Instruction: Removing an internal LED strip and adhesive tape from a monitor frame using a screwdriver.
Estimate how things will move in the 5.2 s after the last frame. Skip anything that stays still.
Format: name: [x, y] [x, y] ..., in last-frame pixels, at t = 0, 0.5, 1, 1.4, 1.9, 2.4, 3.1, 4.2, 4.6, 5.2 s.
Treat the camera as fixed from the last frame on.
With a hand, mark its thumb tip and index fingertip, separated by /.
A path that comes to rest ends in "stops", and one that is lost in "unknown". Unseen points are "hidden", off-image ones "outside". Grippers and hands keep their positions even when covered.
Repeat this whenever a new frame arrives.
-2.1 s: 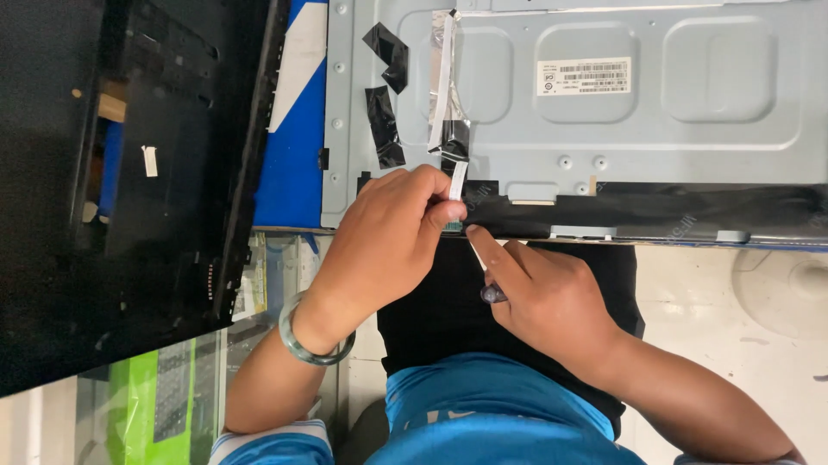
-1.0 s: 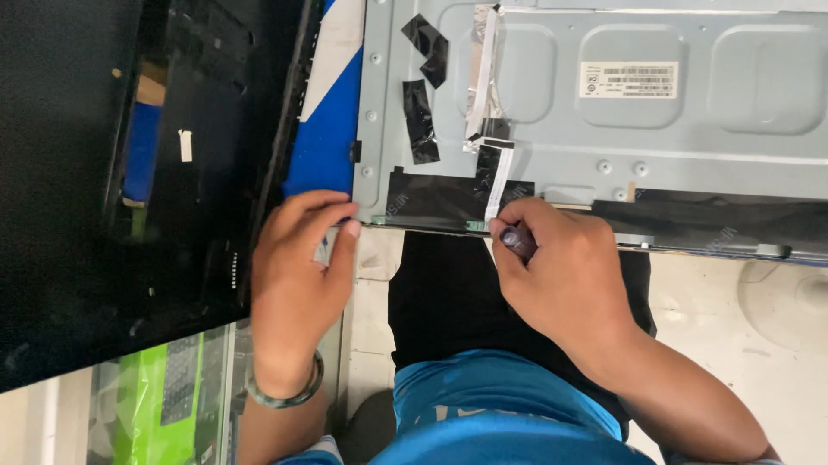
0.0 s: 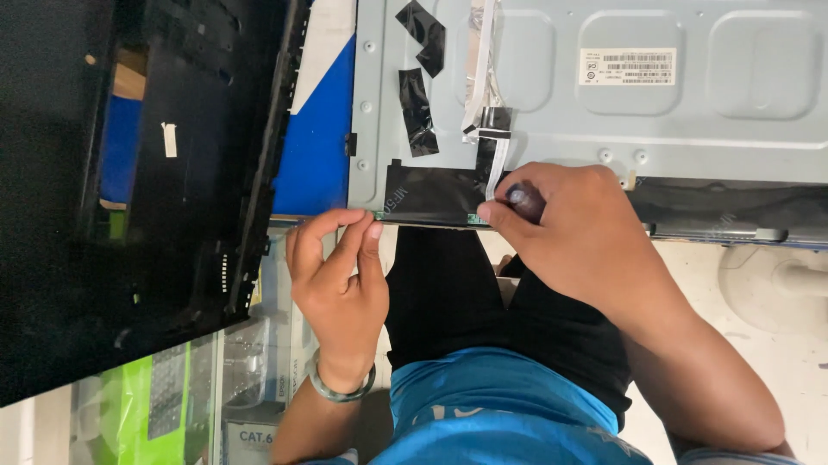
green LED circuit strip with white ribbon cable: [430, 218] [435, 216] [492, 217] [529, 198] [530, 198] [487, 186] [460, 160] [452, 161] [440, 157] [447, 144]
screwdriver with clear purple handle: [523, 198] [509, 175] [578, 185] [642, 134] [636, 139] [609, 170] [577, 138] [561, 145] [558, 140] [561, 135]
left hand: [375, 225]/[375, 217] [375, 221]/[372, 213] [377, 226]/[376, 220] [373, 240]/[378, 226] [484, 230]/[481, 213] [432, 201]/[416, 178] [388, 170]/[365, 143] [382, 166]/[364, 153] [392, 175]/[367, 143] [377, 151]/[376, 141]
right hand: [488, 205]/[494, 215] [486, 200]/[537, 213] [544, 197]/[601, 223] [595, 165]/[609, 163] [584, 170]/[582, 153] [570, 191]/[551, 139] [540, 152]/[525, 164] [520, 162]/[524, 170] [516, 151]/[522, 171] [521, 143]/[524, 168]

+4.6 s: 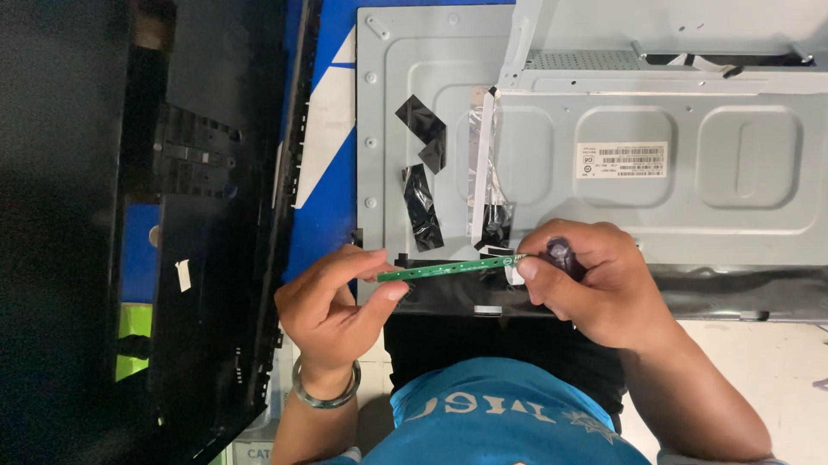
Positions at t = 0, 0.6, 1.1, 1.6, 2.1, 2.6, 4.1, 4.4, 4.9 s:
green LED circuit strip with white ribbon cable: [450, 269] [456, 259] [454, 265] [450, 279] [450, 282] [427, 278] [473, 298] [493, 322] [480, 357]
screwdriver with clear purple handle: [563, 256] [565, 251] [576, 257] [576, 268] [671, 236] [716, 202] [666, 216] [670, 238] [570, 365]
left hand: [404, 286]/[378, 256] [390, 272]/[388, 257] [382, 271]/[387, 267] [391, 283]/[377, 276] [380, 271]/[375, 276] [375, 298]/[362, 276] [422, 315]/[411, 305] [441, 345]/[433, 341] [434, 386]/[421, 375]
right hand: [522, 264]/[529, 281] [527, 258]/[530, 277] [539, 265]/[517, 263] [523, 283]/[516, 250] [686, 251]/[643, 186] [738, 207]/[773, 160] [721, 221]/[684, 203] [729, 244]/[682, 231] [542, 314]/[520, 308]

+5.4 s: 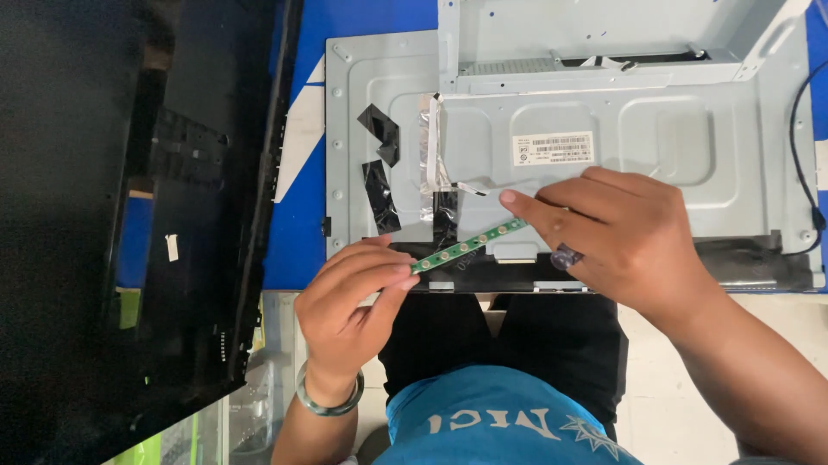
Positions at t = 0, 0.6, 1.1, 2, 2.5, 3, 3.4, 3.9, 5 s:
green LED circuit strip with white ribbon cable: [470, 244] [450, 254] [447, 252] [449, 248] [449, 252] [445, 257] [445, 257] [441, 263] [489, 226]
screwdriver with clear purple handle: [565, 257] [539, 275] [537, 275] [540, 271] [538, 276] [532, 281] [528, 282] [515, 282] [577, 203]
left hand: [412, 278]/[408, 272] [411, 269]/[406, 269] [414, 264]/[408, 257] [433, 255]/[427, 247] [435, 252]/[431, 245] [441, 260]/[436, 240] [451, 267]/[454, 240] [451, 264]/[454, 242] [352, 312]/[355, 292]
right hand: [560, 190]/[512, 204] [498, 246]/[495, 234] [498, 243]/[494, 233] [503, 247]/[495, 232] [503, 249]/[496, 240] [495, 251]/[493, 243] [493, 251]/[487, 244] [486, 259]/[474, 240] [537, 220]/[520, 174]

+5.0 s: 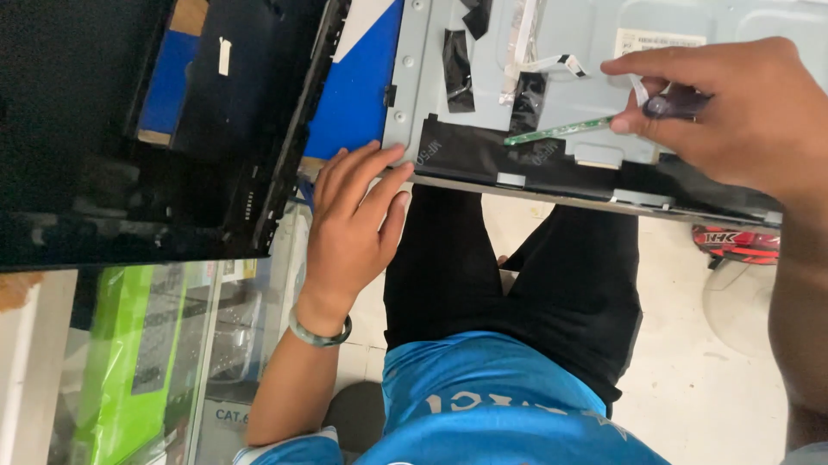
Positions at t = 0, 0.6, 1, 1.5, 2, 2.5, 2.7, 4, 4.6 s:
green LED circuit strip with white ribbon cable: [561, 130] [566, 139] [554, 156] [537, 177] [534, 179] [536, 177] [522, 182] [503, 179] [463, 174]
screwdriver with clear purple handle: [675, 106] [677, 109] [670, 134] [625, 175] [606, 169] [607, 190] [598, 224] [566, 193] [541, 203]
left hand: [403, 192]/[413, 168] [384, 186]/[394, 142] [402, 185]/[402, 162] [423, 181]/[414, 161] [421, 177]/[419, 156] [423, 172]/[419, 157] [419, 174]/[414, 158] [408, 170]/[409, 153] [409, 174]/[409, 159]
right hand: [622, 125]/[615, 69] [622, 115]/[614, 89] [614, 126]/[607, 133] [587, 178]/[580, 175] [579, 194]/[563, 174] [620, 206]/[579, 174] [632, 213]/[578, 172] [558, 194]/[540, 187] [540, 190]/[528, 197]

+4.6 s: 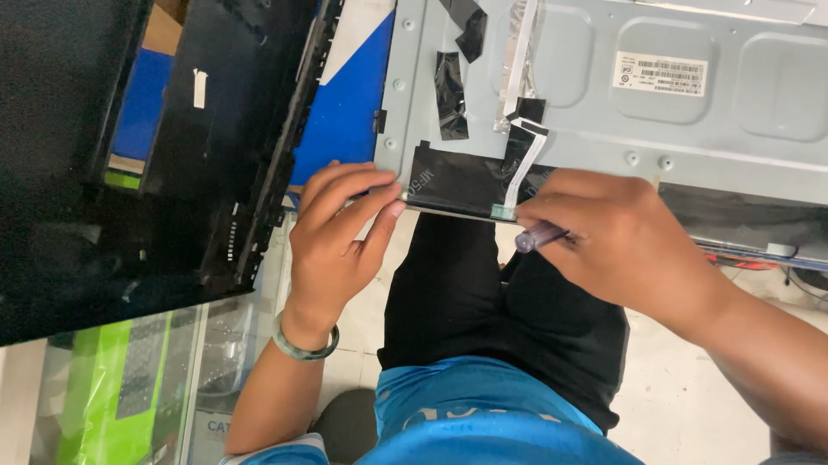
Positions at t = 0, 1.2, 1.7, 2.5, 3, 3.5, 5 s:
screwdriver with clear purple handle: [541, 235] [529, 241] [562, 238] [519, 228] [503, 220] [518, 217] [796, 209]
left hand: [402, 205]/[402, 190] [395, 203]/[399, 195] [398, 195]/[396, 182] [388, 191]/[395, 199] [386, 187]/[391, 202] [372, 199]/[392, 207] [397, 193]/[401, 196]
right hand: [540, 221]/[527, 230] [541, 215]/[526, 219] [556, 213]/[544, 209] [527, 209]/[509, 206] [538, 215]/[535, 223] [524, 221]/[515, 216] [742, 192]/[708, 217]

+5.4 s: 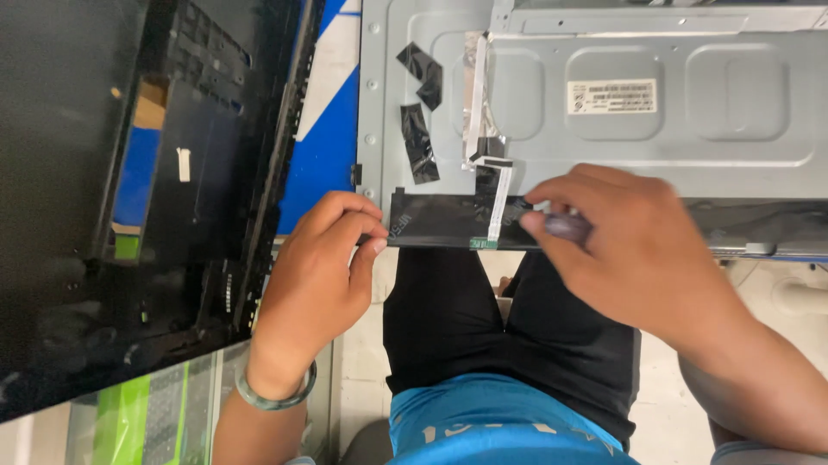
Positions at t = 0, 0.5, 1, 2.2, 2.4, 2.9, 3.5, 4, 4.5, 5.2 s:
green LED circuit strip with white ribbon cable: [442, 242] [443, 241] [434, 240] [435, 239] [436, 239] [435, 238] [436, 239] [414, 236] [427, 239] [433, 239]
screwdriver with clear purple handle: [567, 227] [530, 224] [535, 240] [532, 243] [531, 235] [533, 234] [530, 227] [496, 225] [515, 267] [510, 284]
right hand: [534, 221]/[532, 210] [505, 232]/[513, 240] [515, 245]/[510, 231] [502, 235]/[510, 230] [510, 230]/[513, 230] [505, 229]/[517, 234] [508, 226]/[522, 233] [458, 233]/[462, 205] [489, 248]/[491, 235] [503, 261]/[501, 241]

